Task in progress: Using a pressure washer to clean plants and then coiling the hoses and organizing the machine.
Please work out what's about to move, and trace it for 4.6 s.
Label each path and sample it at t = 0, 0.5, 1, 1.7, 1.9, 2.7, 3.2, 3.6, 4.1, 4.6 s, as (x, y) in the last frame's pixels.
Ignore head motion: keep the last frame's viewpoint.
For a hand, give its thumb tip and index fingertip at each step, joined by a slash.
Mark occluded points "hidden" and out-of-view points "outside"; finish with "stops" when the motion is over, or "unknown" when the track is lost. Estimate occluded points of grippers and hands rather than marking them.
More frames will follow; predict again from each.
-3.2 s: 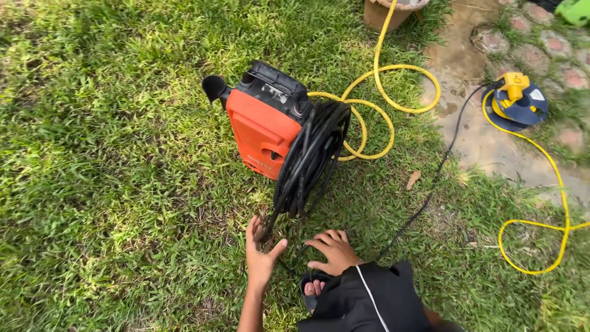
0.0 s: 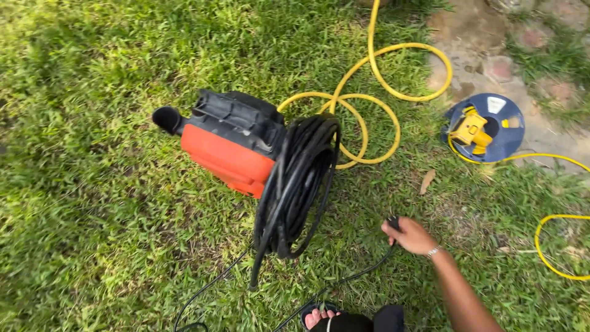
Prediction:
orange and black pressure washer with coiled black hose: (238, 146) (238, 146) (238, 146) (238, 146) (238, 146) (241, 165) (209, 158) (237, 150) (242, 151) (212, 155)
black power cord with plug: (364, 270) (369, 145) hidden hidden (193, 172) (404, 180) (340, 258) outside (264, 52) (206, 235)
right hand: (382, 226)/(386, 231) (487, 115)/(466, 132) outside outside outside (364, 190)/(365, 188) (319, 255)/(308, 245) outside outside (328, 157)/(327, 154)

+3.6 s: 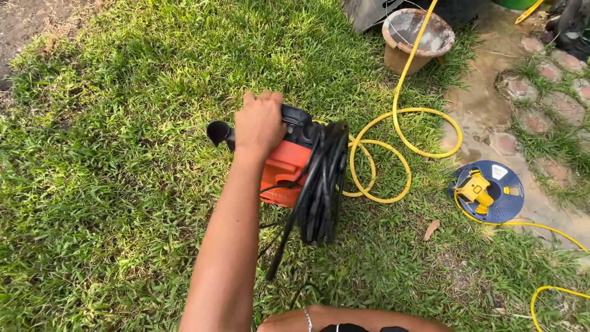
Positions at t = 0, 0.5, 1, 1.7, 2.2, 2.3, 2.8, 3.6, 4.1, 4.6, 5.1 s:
orange and black pressure washer with coiled black hose: (284, 159) (288, 160) (265, 158) (290, 153) (307, 155) (307, 157) (252, 191) (218, 188) (236, 184) stops
black power cord with plug: (297, 293) (325, 91) (257, 212) (312, 186) (312, 186) (312, 186) hidden hidden hidden hidden hidden
yellow intake hose with filter: (392, 131) (392, 131) (392, 131) (392, 131) (392, 131) (392, 131) (392, 131) (380, 127) (385, 124) (382, 124) (390, 127)
left hand: (275, 120)/(274, 104) (280, 133)/(280, 115) (245, 142)/(252, 125) (273, 134)/(278, 119) (305, 132)/(308, 111) (304, 135)/(307, 114) (250, 136)/(264, 124) (194, 172)/(219, 142) (250, 147)/(226, 159) (250, 146)/(227, 157) (259, 140)/(237, 147)
right hand: outside outside (351, 182)/(351, 179) (303, 299)/(285, 275) (379, 176)/(374, 170) (374, 161)/(367, 156) (325, 232)/(306, 230) (272, 193)/(261, 175) (272, 181)/(273, 181) (280, 187)/(281, 187) (360, 184)/(353, 177)

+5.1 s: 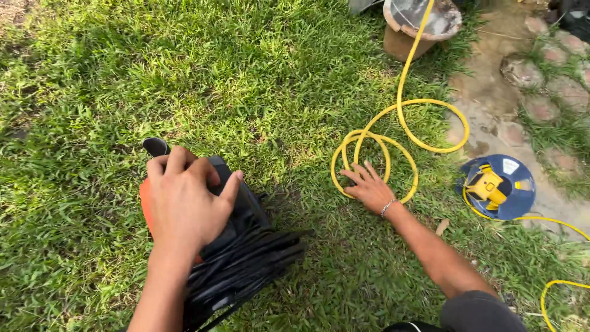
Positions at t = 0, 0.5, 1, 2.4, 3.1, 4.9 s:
orange and black pressure washer with coiled black hose: (214, 214) (200, 218) stops
yellow intake hose with filter: (387, 134) (387, 143) (379, 198) (410, 241) (375, 225) outside
left hand: (239, 178)/(212, 187) (242, 261)/(222, 255) (324, 331)/(318, 317) (415, 294)/(405, 295) (419, 313)/(395, 316) outside
right hand: (355, 197)/(347, 191) (329, 192)/(354, 168) (354, 261)/(349, 230) (474, 203)/(448, 209) unknown

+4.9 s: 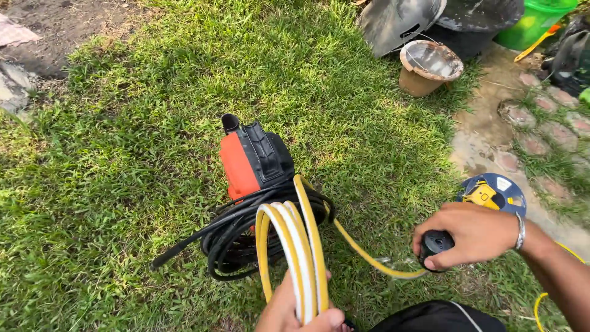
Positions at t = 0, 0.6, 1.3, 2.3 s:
yellow intake hose with filter: (297, 254) (308, 282) (329, 301) (290, 271)
left hand: (337, 316)/(317, 275) (349, 311)/(369, 294) outside/(347, 324) (262, 225)/(259, 181)
right hand: (428, 260)/(416, 244) (455, 96)/(423, 137) (380, 317)/(309, 248) (311, 268)/(299, 247)

